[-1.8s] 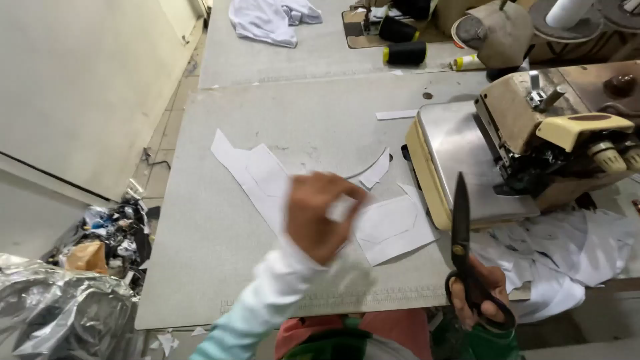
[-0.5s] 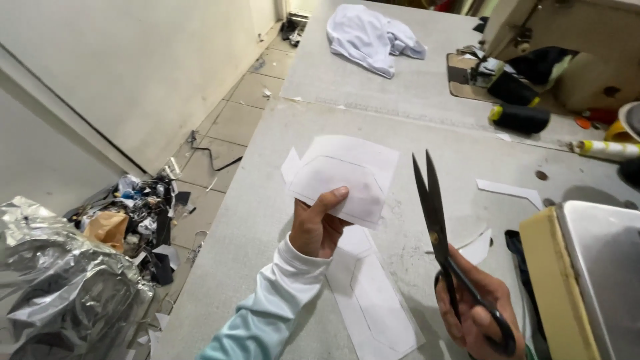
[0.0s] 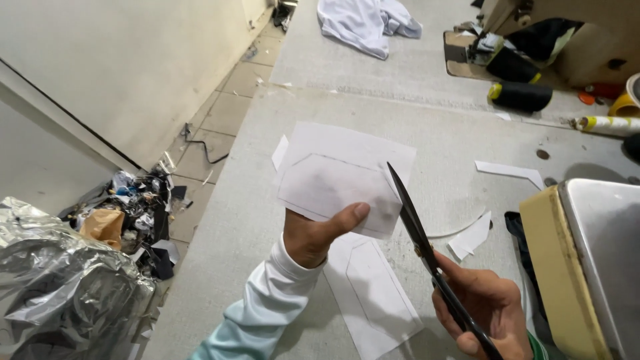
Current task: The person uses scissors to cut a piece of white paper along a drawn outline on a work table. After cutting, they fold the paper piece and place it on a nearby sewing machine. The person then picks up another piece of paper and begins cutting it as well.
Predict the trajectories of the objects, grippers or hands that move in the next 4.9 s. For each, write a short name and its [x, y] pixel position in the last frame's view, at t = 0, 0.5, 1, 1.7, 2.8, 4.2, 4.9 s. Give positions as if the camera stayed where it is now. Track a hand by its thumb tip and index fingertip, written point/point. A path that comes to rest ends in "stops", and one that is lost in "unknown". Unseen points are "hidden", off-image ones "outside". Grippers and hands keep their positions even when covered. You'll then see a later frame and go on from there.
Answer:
right hand: [460, 336]/[434, 254] [458, 343]/[436, 254] [459, 347]/[435, 258] [459, 346]/[435, 258] [456, 345]/[435, 255] [454, 342]/[432, 256] [448, 340]/[433, 257]

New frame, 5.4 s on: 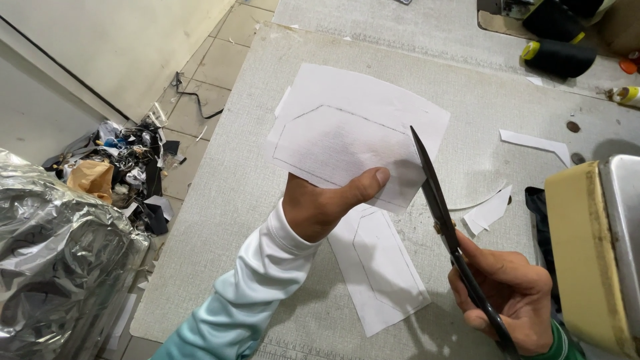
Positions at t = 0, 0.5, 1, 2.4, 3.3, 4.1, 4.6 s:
white paper piece with drawn outline: [360, 138] [359, 138] [360, 137] [374, 153] [345, 123] [350, 145] [350, 155]
left hand: [386, 170]/[382, 133] [386, 167]/[376, 136] [386, 168]/[376, 138] [410, 198]/[403, 162] [382, 143]/[372, 130] [401, 156]/[397, 152] [404, 163]/[408, 166]
right hand: [468, 316]/[462, 231] [465, 311]/[460, 228] [462, 311]/[461, 229] [464, 311]/[468, 233] [476, 318]/[472, 235] [479, 322]/[466, 239] [472, 319]/[464, 239]

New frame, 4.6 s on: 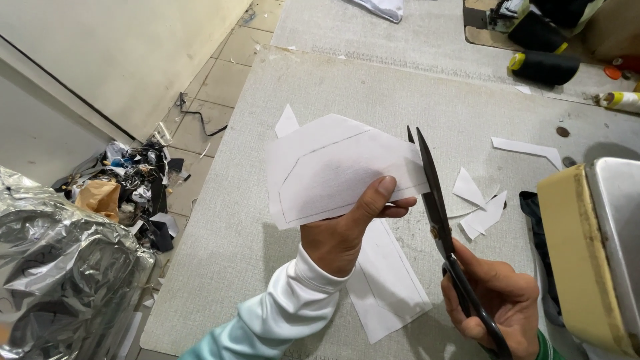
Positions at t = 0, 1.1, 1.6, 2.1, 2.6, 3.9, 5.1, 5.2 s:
large black scissors: [444, 238] [444, 235] [482, 209] [441, 239] [430, 251] [433, 249] [431, 244] [431, 244]
white paper piece with drawn outline: [342, 172] [340, 171] [357, 151] [335, 144] [343, 146] [347, 147] [342, 147] [341, 147]
left hand: [391, 178]/[395, 180] [390, 181]/[390, 182] [376, 200]/[366, 158] [361, 160]/[351, 145] [376, 179]/[363, 153] [381, 184]/[370, 159] [375, 181]/[360, 154] [376, 181]/[359, 153]
right hand: [466, 325]/[457, 247] [454, 317]/[458, 239] [492, 276]/[494, 208] [471, 315]/[452, 237] [462, 337]/[444, 251] [456, 329]/[448, 249] [446, 318]/[448, 250] [444, 316]/[448, 251]

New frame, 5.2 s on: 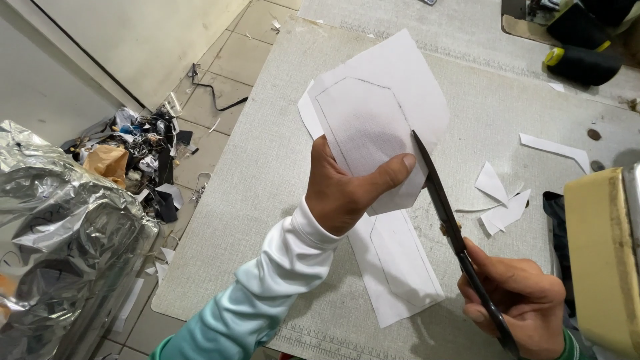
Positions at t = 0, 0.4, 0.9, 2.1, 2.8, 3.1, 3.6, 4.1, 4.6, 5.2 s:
large black scissors: [453, 233] [453, 233] [454, 234] [455, 235] [457, 235] [456, 234] [459, 233] [452, 228] [457, 229] [467, 228]
white paper piece with drawn outline: [378, 122] [376, 121] [387, 129] [388, 125] [395, 132] [397, 130] [403, 136] [398, 132] [405, 140] [422, 159]
left hand: [412, 160]/[396, 130] [390, 134]/[393, 129] [401, 145]/[400, 139] [403, 143]/[404, 138] [410, 152]/[414, 143] [411, 148]/[415, 145] [420, 159]/[423, 156] [412, 154]/[419, 151] [421, 162]/[425, 160] [436, 183]/[437, 184]
right hand: [460, 305]/[470, 241] [474, 315]/[469, 237] [472, 312]/[471, 239] [468, 309]/[471, 240] [475, 311]/[475, 240] [472, 313]/[473, 240] [478, 312]/[474, 239] [465, 310]/[470, 235] [472, 309]/[472, 235] [480, 310]/[480, 232]

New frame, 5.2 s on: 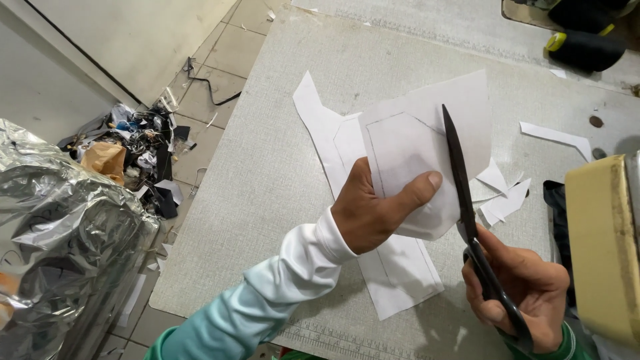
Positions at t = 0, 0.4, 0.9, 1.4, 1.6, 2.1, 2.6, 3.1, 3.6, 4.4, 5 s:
large black scissors: [469, 222] [466, 223] [476, 226] [489, 215] [491, 209] [474, 241] [470, 239] [469, 236] [469, 233] [464, 228] [455, 231]
white paper piece with drawn outline: [422, 152] [420, 152] [436, 179] [408, 144] [396, 153] [407, 161] [412, 177] [412, 177] [413, 176] [411, 166] [397, 156]
left hand: [437, 177]/[438, 178] [437, 179]/[438, 173] [457, 205]/[461, 191] [431, 165]/[428, 143] [414, 162]/[411, 150] [429, 170]/[423, 169] [431, 189]/[415, 199] [432, 189]/[415, 199] [433, 187]/[427, 189] [432, 166]/[425, 181] [417, 156]/[416, 157]
right hand: [483, 306]/[482, 226] [476, 308]/[482, 228] [478, 301]/[491, 226] [485, 286]/[502, 214] [505, 283]/[503, 197] [518, 340]/[477, 232] [509, 337]/[478, 232] [503, 330]/[475, 229] [503, 327]/[474, 227] [496, 318]/[470, 225] [467, 313]/[461, 234]

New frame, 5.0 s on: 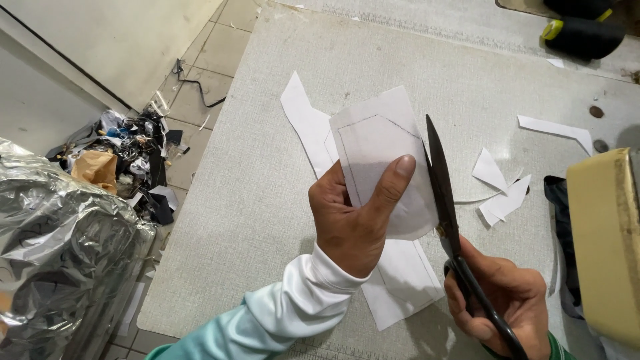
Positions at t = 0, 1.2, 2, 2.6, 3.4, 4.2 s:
right hand: [466, 327]/[458, 240] [447, 305]/[456, 230] [457, 311]/[457, 233] [450, 309]/[461, 230] [466, 314]/[464, 235] [465, 316]/[464, 237]

